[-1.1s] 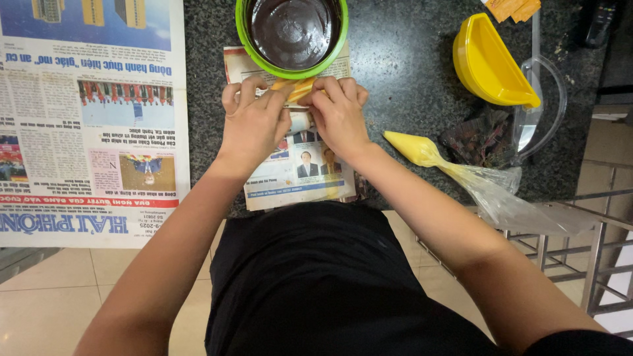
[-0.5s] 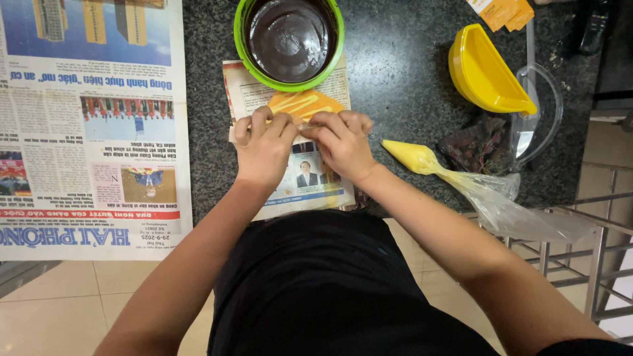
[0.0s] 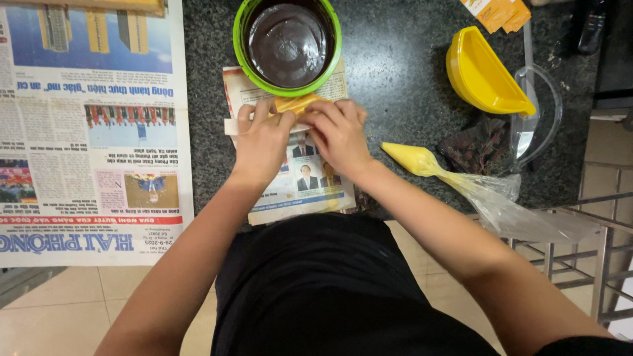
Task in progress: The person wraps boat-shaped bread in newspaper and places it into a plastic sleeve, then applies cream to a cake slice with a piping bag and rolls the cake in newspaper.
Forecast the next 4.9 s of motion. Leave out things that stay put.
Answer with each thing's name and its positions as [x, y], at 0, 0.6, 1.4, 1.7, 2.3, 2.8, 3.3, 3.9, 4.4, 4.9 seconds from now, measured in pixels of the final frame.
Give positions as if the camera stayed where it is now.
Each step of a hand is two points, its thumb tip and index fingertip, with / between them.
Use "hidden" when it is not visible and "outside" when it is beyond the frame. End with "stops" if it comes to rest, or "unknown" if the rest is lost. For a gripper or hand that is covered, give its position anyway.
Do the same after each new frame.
green bowl of chocolate: [287, 44] [288, 29] outside outside outside outside outside outside outside outside
newspaper wrapping sheet: [296, 124] [294, 99] [284, 85] [280, 84] [281, 84] [278, 88] [279, 87] [277, 88] [288, 79] [289, 67]
left hand: [283, 129]/[289, 122] [288, 108]/[291, 104] [275, 88]/[279, 85] [279, 78]/[275, 69] [283, 97]/[275, 66] [279, 120]/[272, 77] [277, 124]/[272, 80] [280, 127]/[264, 66] [286, 97]/[289, 66] [281, 81]/[286, 48]
right hand: [310, 130]/[303, 117] [331, 41]/[336, 51] [305, 134]/[295, 114] [301, 125]/[285, 89] [292, 117]/[282, 72] [296, 119]/[281, 80] [296, 115]/[285, 80] [288, 124]/[290, 78] [298, 79]/[308, 51] outside

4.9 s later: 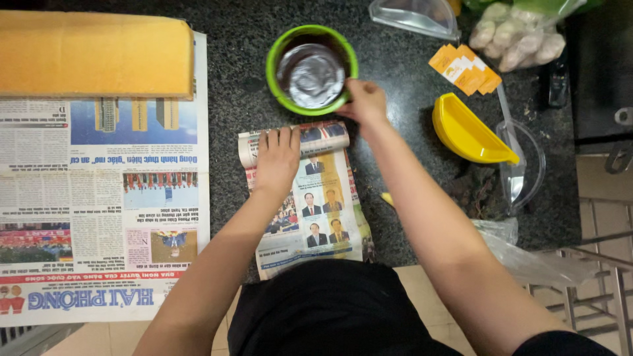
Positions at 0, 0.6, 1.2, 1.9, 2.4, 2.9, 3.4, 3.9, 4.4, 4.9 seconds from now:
green bowl of chocolate: [312, 70] [423, 54] stops
newspaper wrapping sheet: [295, 141] [291, 141] [290, 138] [311, 132] outside outside [290, 29] [300, 11] [287, 13] [285, 4]
left hand: [288, 153]/[293, 127] [285, 154]/[293, 124] [286, 172]/[270, 129] [308, 163]/[303, 118] [285, 24]/outside [298, 30]/outside [288, 33]/[301, 11] [298, 48]/outside [317, 34]/outside [301, 19]/outside
right hand: [349, 79]/[349, 85] [325, 162]/[320, 159] [277, 166]/[282, 139] [321, 165]/[308, 137] [334, 122]/[356, 85] [347, 86]/[337, 78] [355, 12]/[332, 25] [341, 11]/outside [322, 105]/[325, 81] [301, 124]/[301, 104]

